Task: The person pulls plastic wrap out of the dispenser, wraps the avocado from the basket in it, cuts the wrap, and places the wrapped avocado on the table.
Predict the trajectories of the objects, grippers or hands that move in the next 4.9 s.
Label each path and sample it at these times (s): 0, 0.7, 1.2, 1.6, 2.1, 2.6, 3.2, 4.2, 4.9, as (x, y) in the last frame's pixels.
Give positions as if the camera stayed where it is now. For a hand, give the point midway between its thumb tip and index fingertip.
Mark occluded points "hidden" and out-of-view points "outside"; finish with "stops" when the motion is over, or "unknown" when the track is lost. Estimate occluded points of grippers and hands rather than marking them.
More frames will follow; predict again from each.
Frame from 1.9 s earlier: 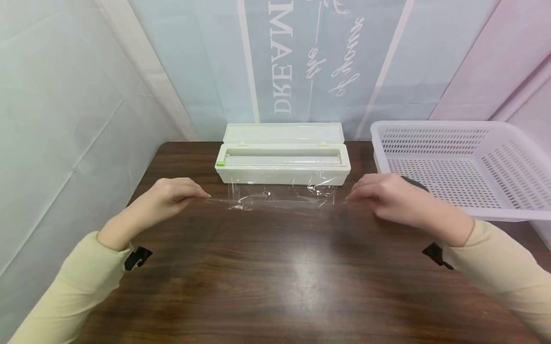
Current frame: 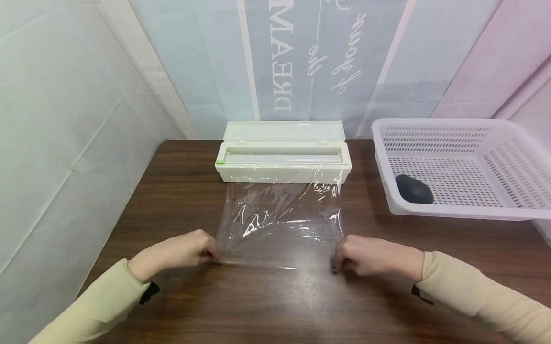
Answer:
left hand: (216, 263) (218, 273) (215, 279) (214, 289) (218, 279) (231, 256) (236, 245) stops
right hand: (347, 270) (350, 283) (353, 287) (353, 297) (350, 295) (345, 290) (345, 286) (344, 253) (352, 225)

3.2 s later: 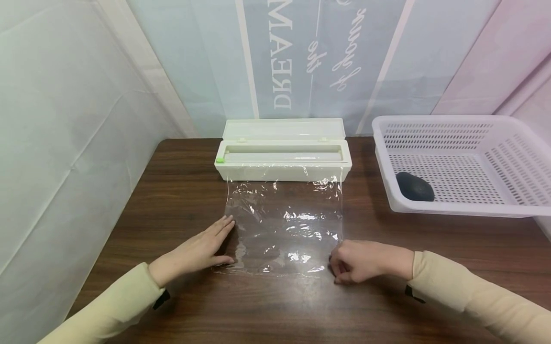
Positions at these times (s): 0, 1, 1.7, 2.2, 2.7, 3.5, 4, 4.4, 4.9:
right hand: (345, 284) (345, 251) (352, 223) (361, 203) (369, 187) (390, 157) (401, 142) (408, 134) (414, 128)

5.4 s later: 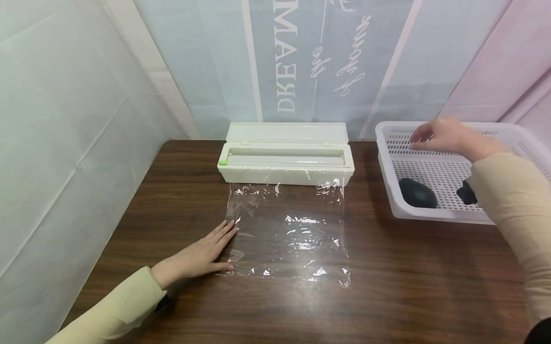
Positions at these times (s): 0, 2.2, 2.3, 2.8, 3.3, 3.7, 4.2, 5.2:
dark green avocado: (418, 194) (417, 193) (417, 193) (414, 189) (415, 178) (419, 168) (420, 156) (422, 135)
right hand: (417, 143) (412, 192) (413, 193) (411, 187) (412, 176) (415, 168) (419, 157) (423, 137)

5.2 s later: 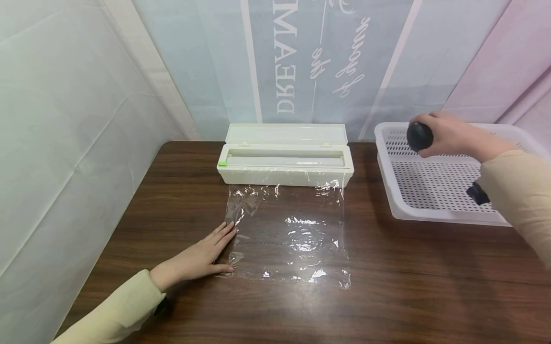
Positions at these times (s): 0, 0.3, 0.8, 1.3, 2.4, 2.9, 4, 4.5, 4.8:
dark green avocado: (421, 137) (416, 135) (411, 134) (404, 134) (383, 141) (372, 148) (349, 166) (342, 173) (336, 176)
right hand: (422, 138) (419, 137) (413, 136) (407, 139) (385, 145) (375, 152) (350, 167) (342, 174) (339, 178)

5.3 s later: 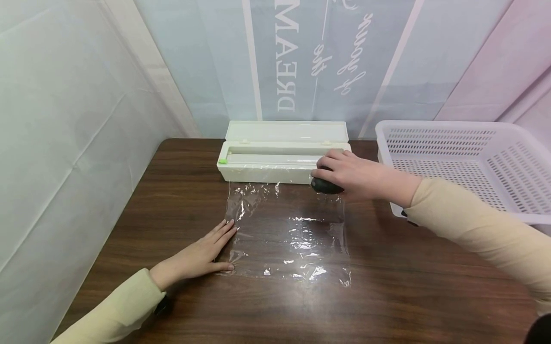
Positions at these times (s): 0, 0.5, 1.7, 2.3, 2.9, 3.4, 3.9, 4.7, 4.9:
dark green avocado: (327, 183) (316, 192) (300, 208) (291, 217) (285, 223) (280, 229) stops
right hand: (329, 187) (319, 196) (304, 213) (295, 220) (289, 228) (284, 234) (280, 238) (285, 233) (295, 230)

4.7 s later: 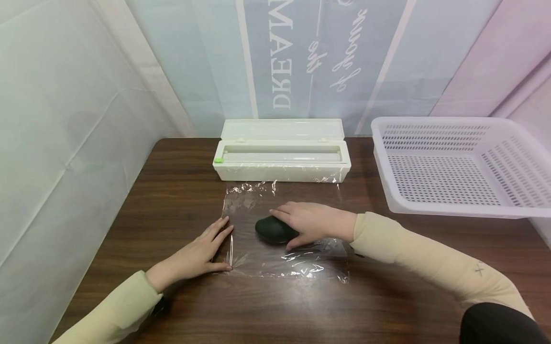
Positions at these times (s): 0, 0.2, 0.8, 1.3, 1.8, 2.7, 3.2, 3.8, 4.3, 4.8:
clear plastic wrap sheet: (283, 227) (283, 227) (283, 227) (283, 227) (282, 226) (281, 225) (281, 224) (281, 220) (281, 215) (281, 210)
right hand: (282, 231) (292, 228) (320, 235) (335, 260) (342, 280) (345, 276) (346, 276) (348, 261) (350, 246) (355, 234)

